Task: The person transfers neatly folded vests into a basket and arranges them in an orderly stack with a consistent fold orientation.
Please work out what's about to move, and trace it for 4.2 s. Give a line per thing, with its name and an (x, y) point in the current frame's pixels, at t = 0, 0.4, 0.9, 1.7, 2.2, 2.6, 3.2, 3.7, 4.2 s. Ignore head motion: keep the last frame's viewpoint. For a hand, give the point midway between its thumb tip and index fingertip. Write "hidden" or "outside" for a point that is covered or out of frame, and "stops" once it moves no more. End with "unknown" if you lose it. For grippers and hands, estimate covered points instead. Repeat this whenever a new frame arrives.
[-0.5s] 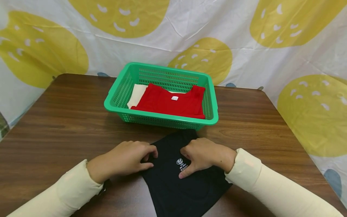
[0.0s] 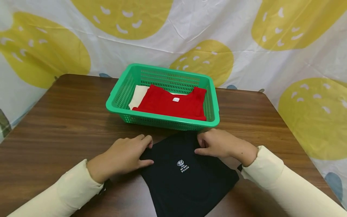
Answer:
folded black vest with white logo: (187, 176) (187, 176) (186, 179) (184, 178) (180, 166) (175, 153) (172, 153) (170, 160) (170, 161)
left hand: (150, 153) (147, 154) (146, 163) (150, 163) (149, 144) (145, 127) (147, 126) (149, 130) (151, 132)
right hand: (194, 148) (199, 145) (196, 152) (201, 163) (196, 151) (194, 145) (192, 147) (189, 153) (189, 155)

